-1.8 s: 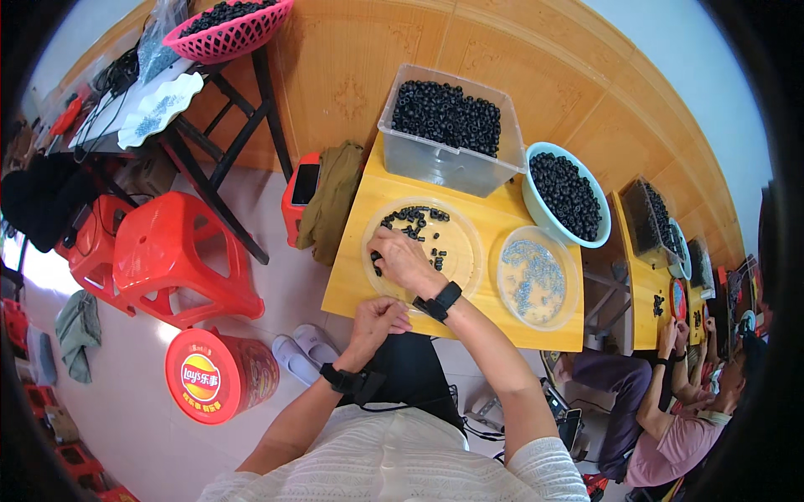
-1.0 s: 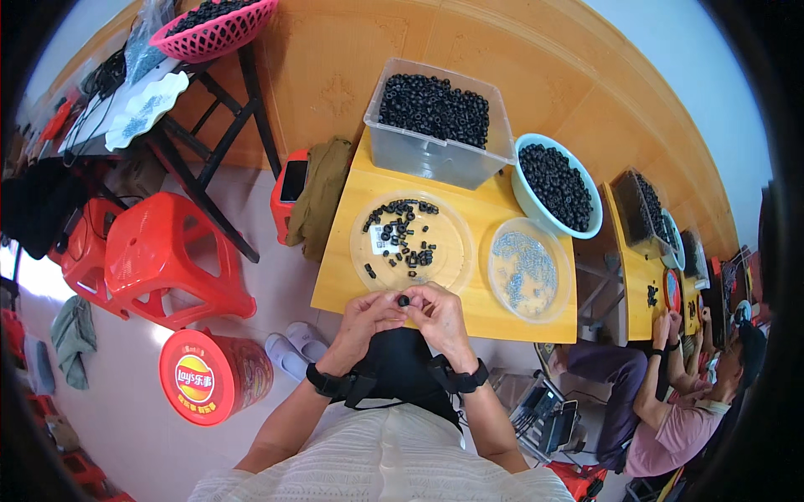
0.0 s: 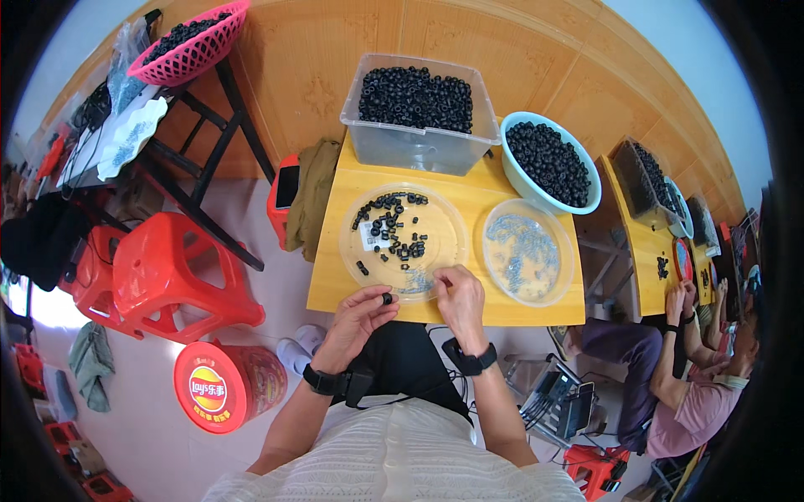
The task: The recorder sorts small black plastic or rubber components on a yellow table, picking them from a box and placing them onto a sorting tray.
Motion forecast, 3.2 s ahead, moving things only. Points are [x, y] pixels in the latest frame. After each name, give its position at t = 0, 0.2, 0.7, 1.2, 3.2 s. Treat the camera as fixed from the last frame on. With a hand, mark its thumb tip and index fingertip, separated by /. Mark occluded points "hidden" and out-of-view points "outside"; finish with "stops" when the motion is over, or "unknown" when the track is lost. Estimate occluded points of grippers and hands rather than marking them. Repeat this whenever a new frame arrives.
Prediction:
right hand: [441, 282]/[439, 277] [417, 274]/[418, 271] [426, 259]/[425, 257] [426, 264]/[422, 260] [433, 260]/[435, 253]

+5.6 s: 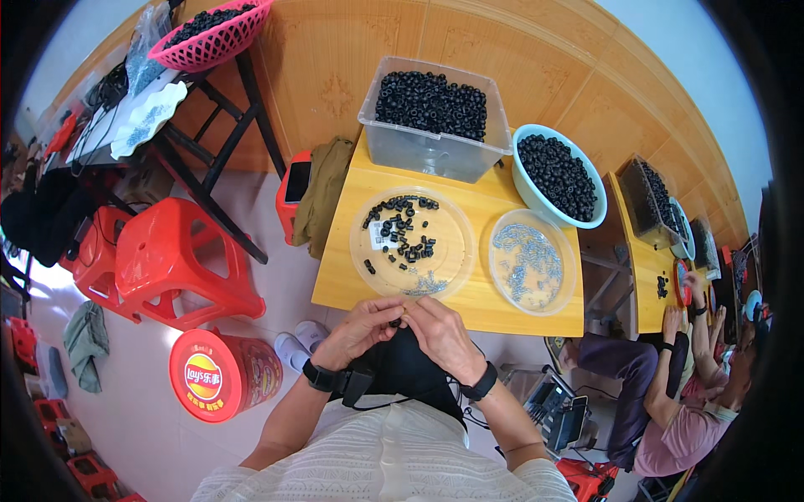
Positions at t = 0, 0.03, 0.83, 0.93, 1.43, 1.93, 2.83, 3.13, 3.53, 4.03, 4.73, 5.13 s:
black plastic ring housing: [396, 323] [396, 322] [394, 321] [394, 321] [391, 306] [403, 308] [386, 301] [384, 301] [390, 302] [405, 303] stops
small black plastic insert: hidden hidden hidden hidden hidden hidden hidden hidden [416, 270] [423, 294] [409, 302] [409, 301]
left hand: [398, 307]/[406, 307] [399, 307]/[407, 307] [395, 307]/[403, 312] [396, 307]/[403, 312] [386, 293]/[395, 292] [397, 306]/[403, 297] [380, 303]/[384, 292] [377, 305]/[380, 293] [384, 308]/[386, 296] [401, 310]/[404, 296] stops
right hand: [409, 319]/[410, 311] [409, 319]/[409, 311] [409, 318]/[407, 314] [409, 318]/[407, 314] [418, 306]/[414, 299] [416, 312]/[414, 303] [415, 275]/[410, 267] [410, 266]/[403, 262] [417, 273]/[411, 267] [429, 295]/[421, 288] [418, 306]/[412, 296] [416, 302]/[412, 298]

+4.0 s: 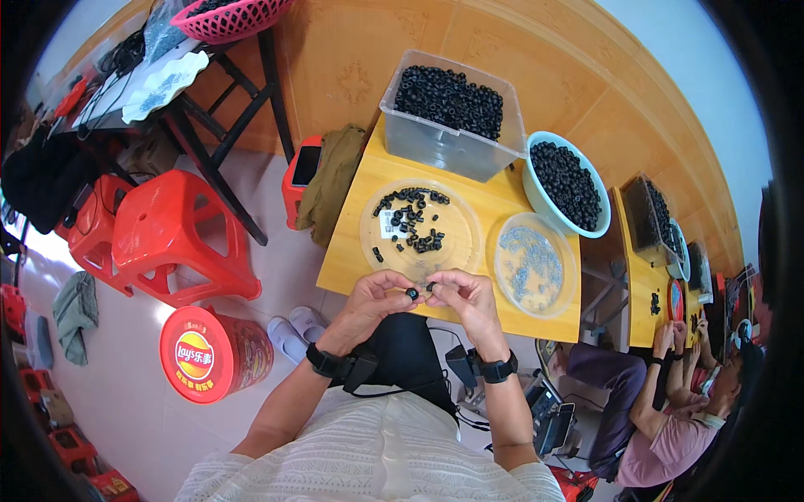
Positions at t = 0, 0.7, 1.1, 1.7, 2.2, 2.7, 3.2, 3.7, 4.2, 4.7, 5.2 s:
black plastic ring housing: [412, 294] [412, 293] [412, 292] [410, 284] [409, 287] [414, 291] [408, 296] [467, 258] hidden hidden hidden
small black plastic insert: [431, 286] [417, 292] [415, 292] [415, 283] [413, 287] [417, 291] hidden hidden hidden hidden hidden
left hand: [408, 300]/[411, 286] [410, 299]/[411, 287] [411, 298]/[408, 286] [410, 289]/[407, 278] [408, 291]/[404, 281] [406, 285]/[414, 294] [403, 290]/[409, 305] [394, 276]/[404, 286] [391, 285]/[398, 292] stops
right hand: [436, 288]/[429, 279] [426, 297]/[420, 287] [423, 294]/[419, 289] [420, 296]/[418, 278] [415, 297]/[413, 278] [414, 297]/[419, 279] [412, 302]/[414, 299] [462, 266]/[466, 252] [548, 211]/[544, 205] [415, 258]/[412, 254] [418, 225]/[410, 217]

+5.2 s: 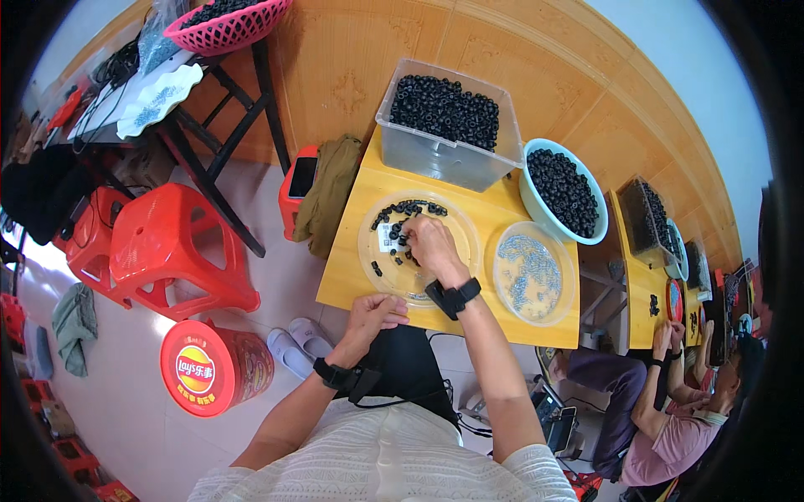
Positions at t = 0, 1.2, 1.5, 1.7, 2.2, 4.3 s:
black plastic ring housing: [403, 236] [396, 308] stops
right hand: [416, 238]/[408, 229] [435, 295]/[434, 286] [440, 284]/[441, 278] [443, 276]/[440, 269] [439, 280]/[437, 274] [450, 234]/[454, 233]

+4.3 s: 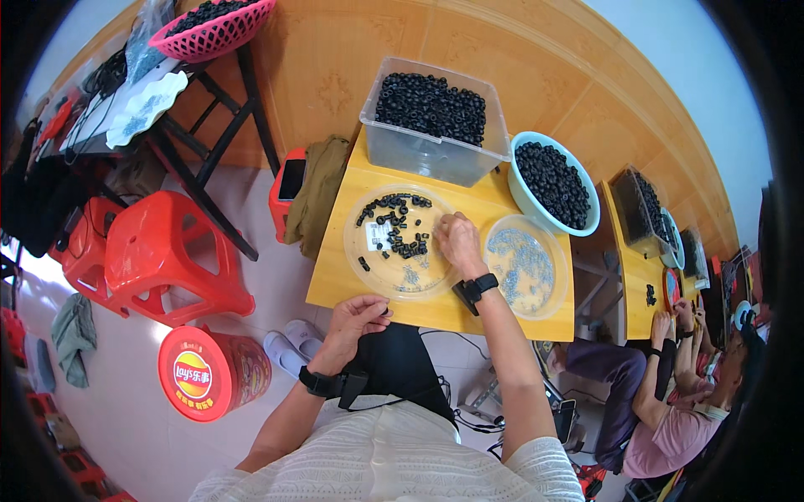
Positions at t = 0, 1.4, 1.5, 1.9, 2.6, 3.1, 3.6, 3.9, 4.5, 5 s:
black plastic ring housing: [384, 311] [382, 311] [384, 310] [393, 316] [391, 328] [391, 325] [391, 325] [393, 317] [400, 319] [379, 305]
tiny metal spring: hidden hidden hidden [401, 304] [398, 324] [396, 321] [396, 321] hidden hidden hidden
left hand: [382, 305]/[385, 302] [378, 303]/[383, 302] [379, 302]/[385, 301] [391, 303]/[399, 304] [392, 316]/[399, 319] [390, 312]/[397, 314] [389, 314]/[396, 314] [388, 307]/[397, 305] [396, 323]/[401, 310] [372, 308]/[378, 296]
right hand: [439, 231]/[443, 229] [440, 240]/[436, 233] [441, 240]/[438, 232] [409, 303]/[409, 293] [406, 324]/[406, 315] [402, 323]/[402, 312] [402, 322]/[402, 315] [406, 315]/[405, 310] [411, 321]/[410, 316] [394, 255]/[391, 253]

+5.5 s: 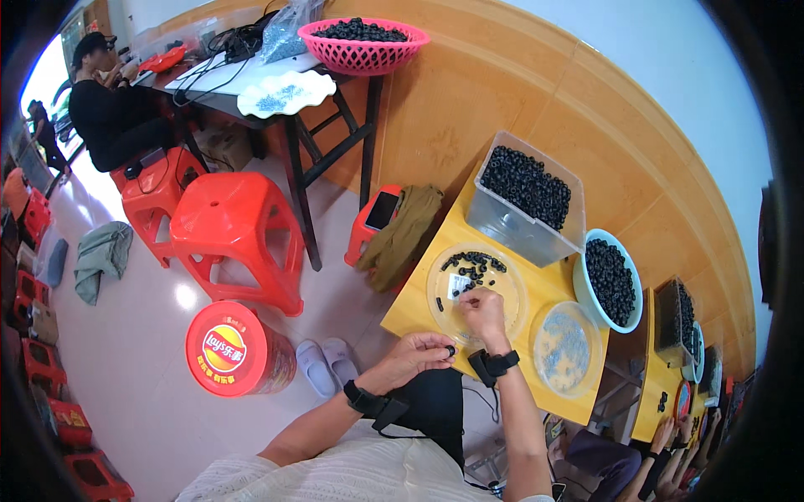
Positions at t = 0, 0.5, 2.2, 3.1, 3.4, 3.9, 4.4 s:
black plastic ring housing: [450, 350] [452, 344] [469, 350] [468, 343] [470, 341] [472, 345] [469, 349]
small black plastic insert: [457, 299] [476, 329] [475, 349] [477, 342] [480, 339] [482, 343] [478, 347]
left hand: [444, 350]/[453, 344] [446, 347]/[454, 337] [464, 356]/[468, 344] [467, 347]/[469, 337] [466, 346]/[468, 335] [464, 349]/[470, 337] [461, 351]/[465, 341]
right hand: [466, 306]/[465, 300] [478, 335]/[478, 325] [482, 351]/[481, 347] [485, 346]/[489, 335] [483, 344]/[486, 334] [485, 348]/[487, 340] [483, 352]/[486, 344]

